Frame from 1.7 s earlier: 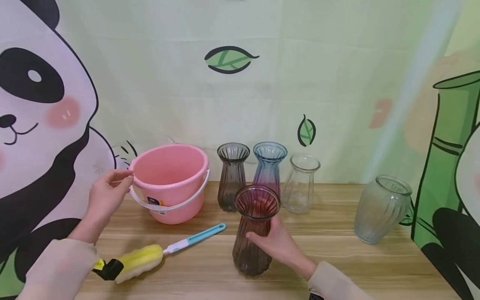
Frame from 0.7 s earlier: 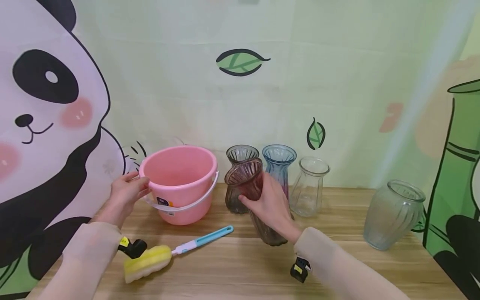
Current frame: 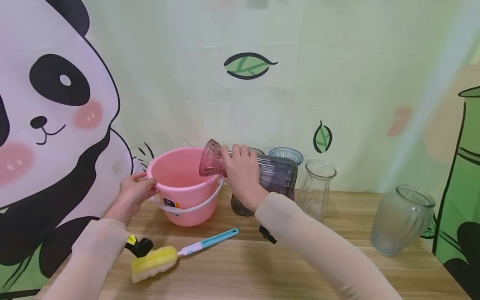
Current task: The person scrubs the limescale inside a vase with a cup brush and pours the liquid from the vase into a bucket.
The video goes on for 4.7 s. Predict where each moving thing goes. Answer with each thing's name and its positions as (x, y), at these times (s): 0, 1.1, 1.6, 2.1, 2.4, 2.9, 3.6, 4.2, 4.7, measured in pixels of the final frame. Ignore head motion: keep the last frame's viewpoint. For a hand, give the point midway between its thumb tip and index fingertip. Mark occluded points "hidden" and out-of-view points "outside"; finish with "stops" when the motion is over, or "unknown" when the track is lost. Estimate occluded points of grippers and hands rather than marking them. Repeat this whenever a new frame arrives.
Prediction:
brown ribbed glass vase: (250, 169) (244, 156) (247, 172) (233, 196) (242, 211) (255, 221) (282, 227) (331, 223) (352, 208)
left hand: (155, 175) (154, 174) (160, 166) (232, 199) (243, 208) (253, 218) (264, 223) (251, 233) (247, 235)
right hand: (223, 160) (219, 154) (218, 162) (226, 178) (237, 191) (251, 200) (275, 207) (324, 205) (347, 196)

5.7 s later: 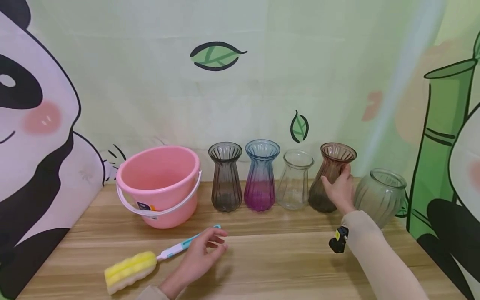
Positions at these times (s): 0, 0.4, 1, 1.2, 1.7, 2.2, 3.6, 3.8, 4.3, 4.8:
rounded clear ribbed glass vase: (379, 200) (379, 200) (379, 200) (379, 200) (376, 203) (375, 203) (270, 229) (259, 229) (243, 234) (243, 233)
left hand: (226, 233) (225, 233) (226, 235) (228, 236) (230, 237) (232, 238) (257, 219) (247, 220) (232, 224) (227, 226)
right hand: (325, 168) (329, 171) (382, 180) (386, 186) (376, 179) (371, 176) (268, 201) (257, 202) (241, 206) (244, 206)

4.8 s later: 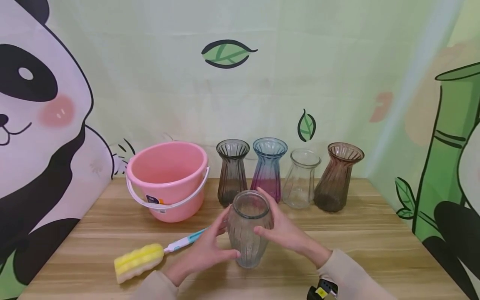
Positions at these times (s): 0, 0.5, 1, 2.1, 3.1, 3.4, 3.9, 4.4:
yellow sponge cup brush with blue handle: (171, 247) (171, 247) (171, 248) (190, 216) (176, 169) (190, 177) (226, 178) (245, 200)
left hand: (234, 221) (219, 219) (220, 224) (202, 168) (103, 150) (126, 142) (187, 123) (228, 146)
right hand: (251, 203) (256, 220) (251, 230) (248, 233) stops

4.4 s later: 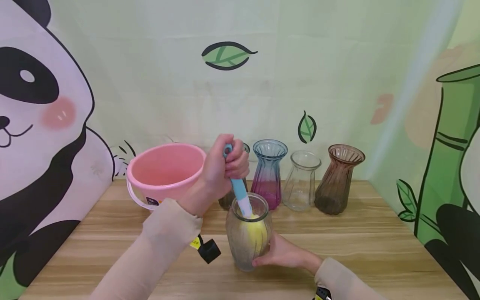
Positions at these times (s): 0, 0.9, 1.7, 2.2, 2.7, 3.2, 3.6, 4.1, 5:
yellow sponge cup brush with blue handle: (244, 203) (247, 224) (252, 204) (250, 218) (249, 224) (250, 213) (249, 202) (249, 223) (245, 220)
left hand: (227, 147) (244, 178) (251, 152) (250, 171) (249, 178) (247, 160) (247, 150) (249, 175) (242, 171)

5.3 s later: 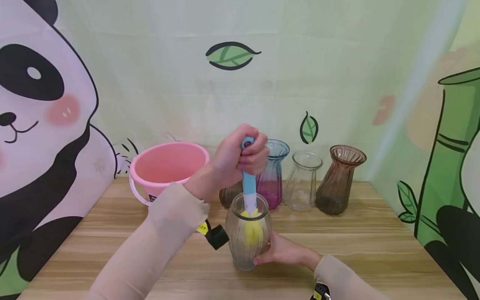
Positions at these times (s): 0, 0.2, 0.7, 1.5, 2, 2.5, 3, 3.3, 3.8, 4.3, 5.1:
yellow sponge cup brush with blue handle: (250, 197) (252, 203) (253, 220) (251, 224) (252, 196) (255, 209) (254, 221) (254, 222) (257, 199) (259, 212) (257, 224)
left hand: (248, 147) (251, 152) (252, 173) (250, 178) (248, 144) (251, 162) (253, 178) (253, 179) (256, 149) (258, 166) (259, 182)

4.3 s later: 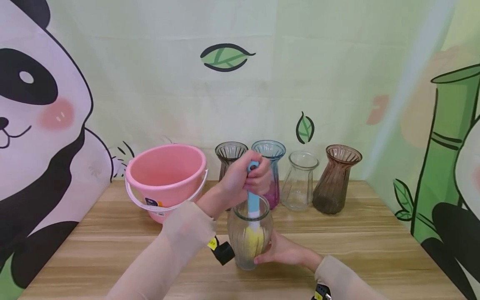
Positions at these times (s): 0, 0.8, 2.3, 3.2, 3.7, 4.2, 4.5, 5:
yellow sponge cup brush with blue handle: (254, 213) (253, 225) (254, 226) (250, 201) (230, 175) (181, 178) (150, 179) (172, 208)
left hand: (253, 167) (255, 183) (256, 183) (242, 151) (196, 124) (109, 146) (79, 152) (180, 155)

